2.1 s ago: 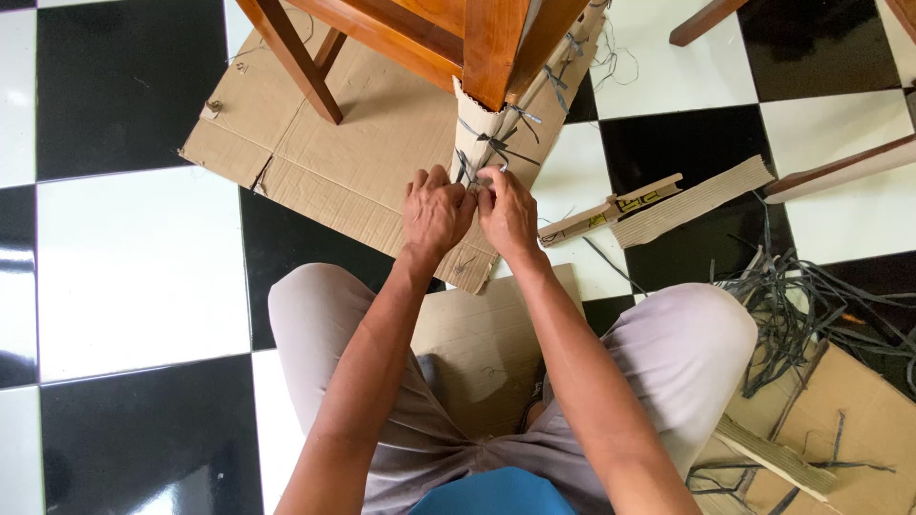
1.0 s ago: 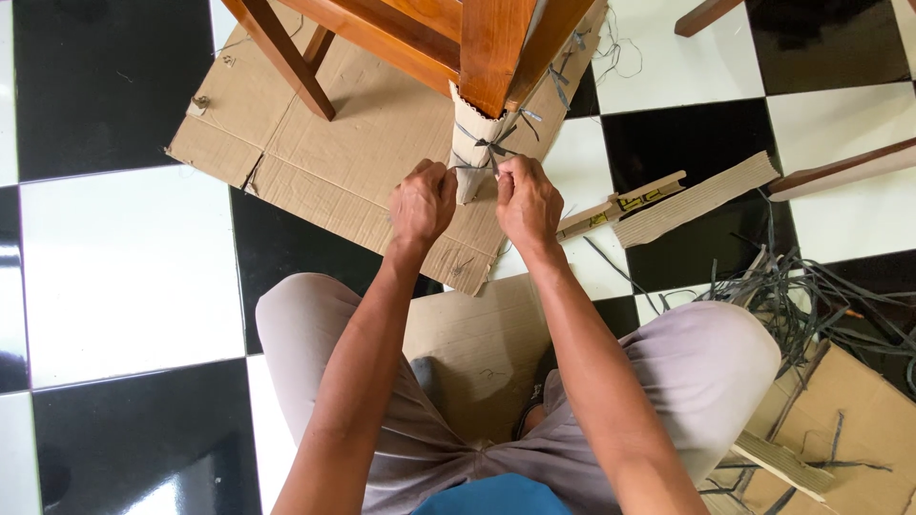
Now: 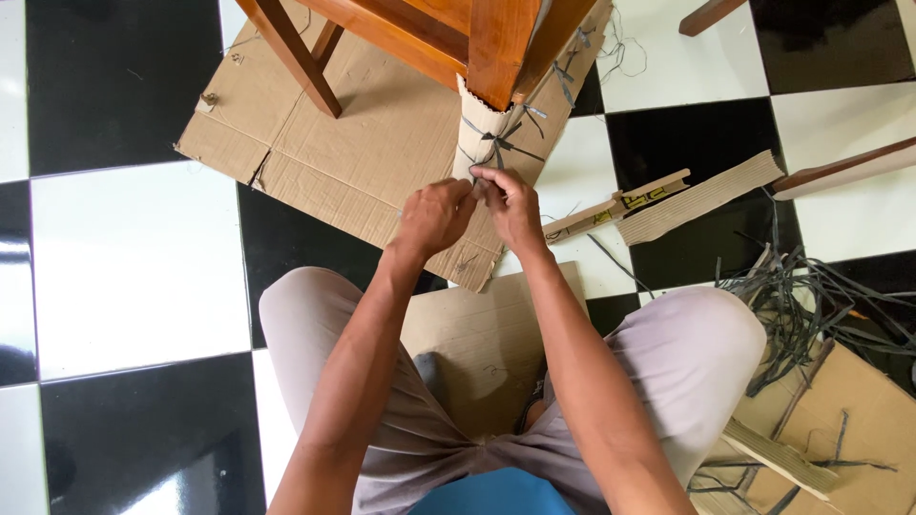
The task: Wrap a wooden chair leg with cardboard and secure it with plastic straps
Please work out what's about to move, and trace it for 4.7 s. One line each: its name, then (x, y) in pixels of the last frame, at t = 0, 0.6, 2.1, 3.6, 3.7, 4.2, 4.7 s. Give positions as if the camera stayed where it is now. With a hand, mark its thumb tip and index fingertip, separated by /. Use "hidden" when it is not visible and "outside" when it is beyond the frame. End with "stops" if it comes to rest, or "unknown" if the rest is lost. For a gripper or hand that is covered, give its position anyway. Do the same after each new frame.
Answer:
left hand: (469, 197)/(465, 207) (471, 167)/(469, 169) (472, 170)/(473, 180) (471, 180)/(468, 175) (469, 175)/(467, 171) (468, 163)/(467, 160) (470, 161)/(466, 158)
right hand: (481, 179)/(470, 168) (477, 178)/(473, 171) (476, 177)/(478, 173) (474, 190)/(466, 177) (473, 187)/(467, 174) (476, 194)/(480, 193) (474, 203)/(474, 202)

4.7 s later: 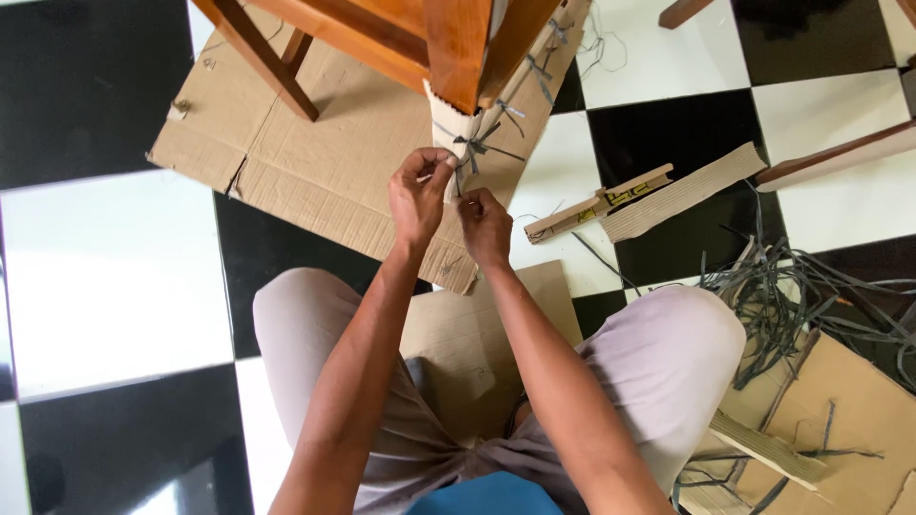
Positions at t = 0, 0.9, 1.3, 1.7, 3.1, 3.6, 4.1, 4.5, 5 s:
dark gray plastic strap: hidden hidden hidden hidden (578, 301) (569, 304) (567, 299) (571, 296) (544, 290)
left hand: (452, 164)/(448, 160) (533, 239)/(536, 237) (565, 294)/(566, 291) (567, 314)/(568, 311) (567, 294)/(571, 294) (573, 298)/(569, 296) (568, 292)/(566, 288) (571, 291)/(568, 288) (550, 271)/(546, 269)
right hand: (460, 205)/(460, 204) (526, 278)/(522, 276) (566, 307)/(561, 303) (584, 322)/(577, 320) (571, 322)/(579, 306) (540, 333)/(541, 338) (553, 318)/(548, 326) (567, 312)/(576, 302) (543, 320)/(540, 314)

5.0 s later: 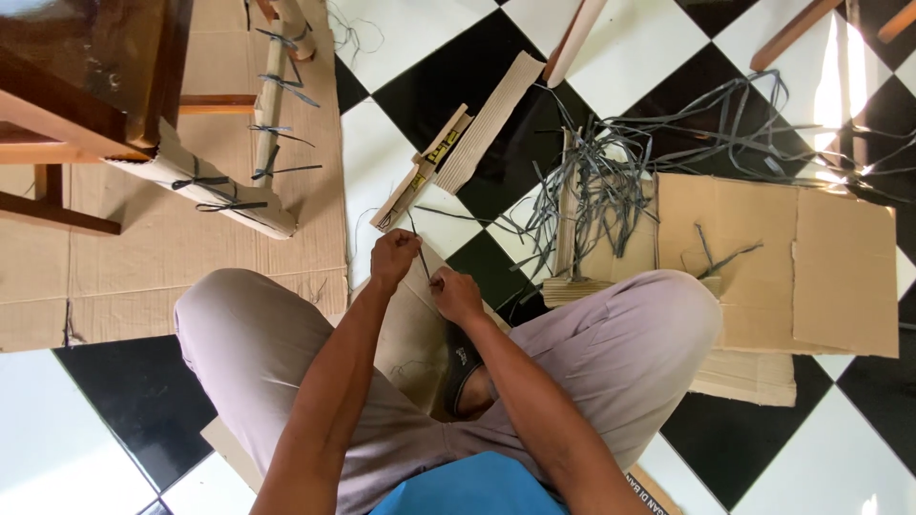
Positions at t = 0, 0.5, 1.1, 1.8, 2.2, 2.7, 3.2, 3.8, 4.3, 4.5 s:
dark gray plastic strap: (424, 262) (406, 248) (350, 242) (245, 198) (223, 211) (248, 244) (260, 249) (266, 245) stops
left hand: (418, 242)/(417, 242) (408, 249)/(407, 246) (331, 234)/(337, 243) (195, 177)/(213, 173) (209, 220)/(207, 215) (248, 250)/(249, 254) (261, 245)/(263, 249) (276, 250)/(274, 253) (281, 255)/(277, 249) (272, 255)/(265, 251)
right hand: (435, 289)/(431, 285) (408, 266)/(411, 266) (369, 251)/(371, 250) (264, 177)/(259, 173) (278, 190)/(279, 191) (272, 245)/(267, 248) (273, 269)/(271, 271) (270, 250)/(267, 246) (262, 248)/(269, 243) (268, 241)/(277, 238)

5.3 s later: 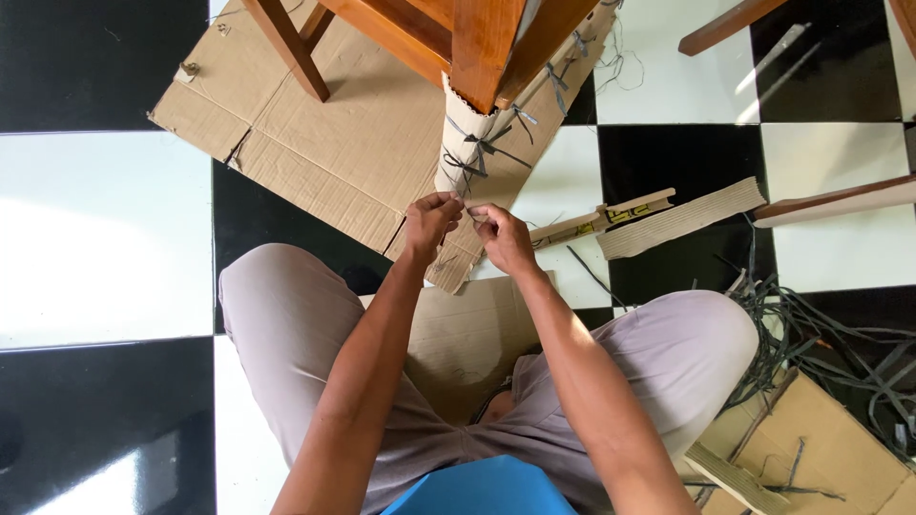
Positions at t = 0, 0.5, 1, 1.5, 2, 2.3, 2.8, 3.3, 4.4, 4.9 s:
left hand: (459, 201)/(460, 200) (460, 205)/(458, 202) (445, 225)/(446, 220) (431, 184)/(451, 192) (451, 196)/(460, 193) (448, 220)/(453, 205) (460, 218)/(455, 219) (437, 201)/(434, 205) (436, 196)/(437, 195) (466, 217)/(468, 212)
right hand: (477, 225)/(470, 213) (482, 224)/(475, 217) (468, 216)/(456, 203) (458, 212)/(458, 210) (466, 209)/(462, 204) (464, 217)/(455, 209) (464, 217)/(453, 211) (484, 194)/(485, 190) (500, 199)/(500, 200) (460, 224)/(461, 222)

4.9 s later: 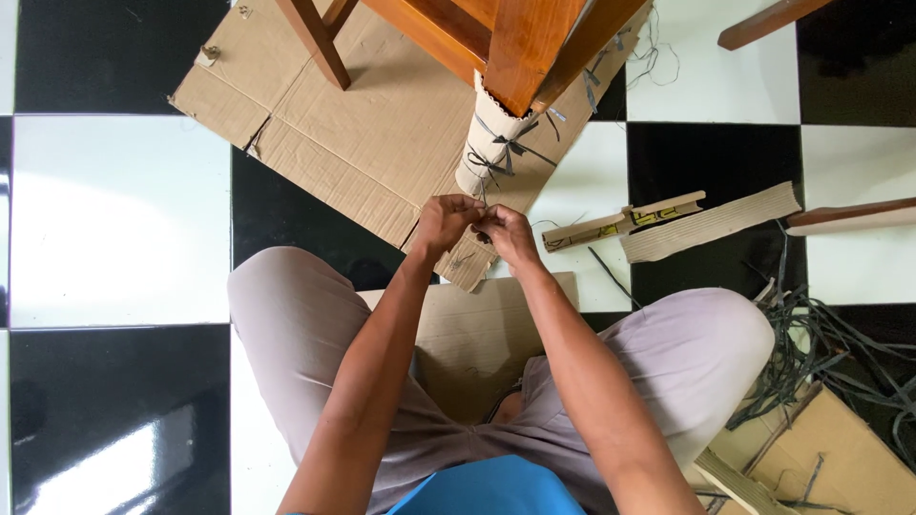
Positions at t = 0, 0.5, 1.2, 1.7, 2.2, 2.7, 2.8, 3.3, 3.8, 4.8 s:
left hand: (480, 216)/(482, 210) (483, 213)/(485, 206) (478, 196)/(478, 194) (470, 190)/(469, 196) (475, 195)/(475, 197) (477, 196)/(474, 197) (479, 195)/(475, 196) (478, 195)/(474, 192) (472, 195)/(473, 182) (468, 184)/(471, 185)
right hand: (474, 222)/(475, 220) (487, 194)/(489, 190) (486, 198)/(480, 193) (479, 206)/(471, 204) (483, 200)/(483, 194) (481, 190)/(491, 181) (479, 189)/(488, 181) (484, 188)/(496, 183) (483, 191)/(498, 180) (475, 203)/(477, 195)

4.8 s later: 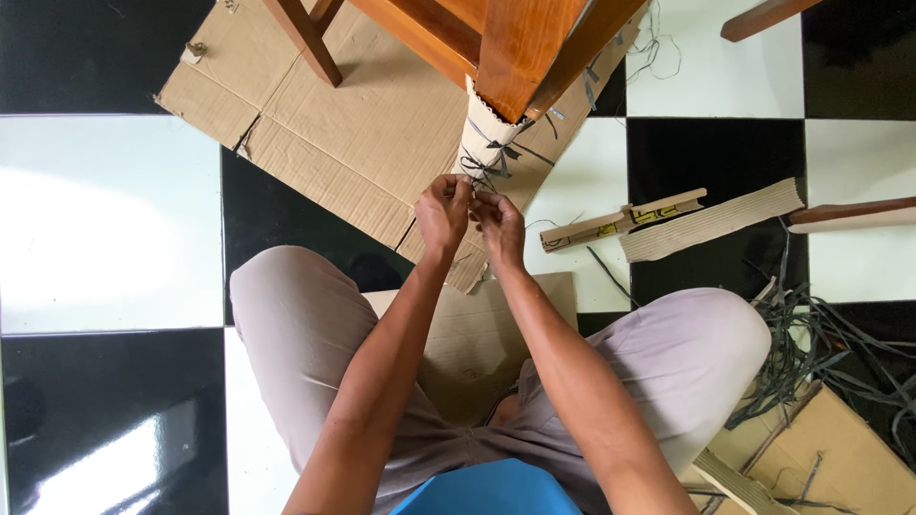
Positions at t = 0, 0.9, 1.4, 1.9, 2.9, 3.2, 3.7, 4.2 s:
dark gray plastic strap: (474, 185) (473, 182) (476, 179) (494, 179) stops
dark gray plastic strap: (611, 275) (611, 275) (611, 275) (611, 275) (611, 275) (612, 277) (602, 309) (548, 259)
left hand: (466, 184)/(469, 185) (450, 167)/(458, 170) (470, 173)/(471, 175) (507, 193)/(509, 194) (558, 296)/(561, 295) (552, 295)/(558, 294) (578, 276)/(572, 270) (567, 266)/(559, 265)
right hand: (473, 204)/(476, 195) (483, 210)/(483, 212) (485, 230)/(484, 226) (522, 258)/(524, 252) (635, 330)/(643, 316) (627, 321)/(639, 306) (583, 302)/(574, 288) (568, 288)/(565, 280)

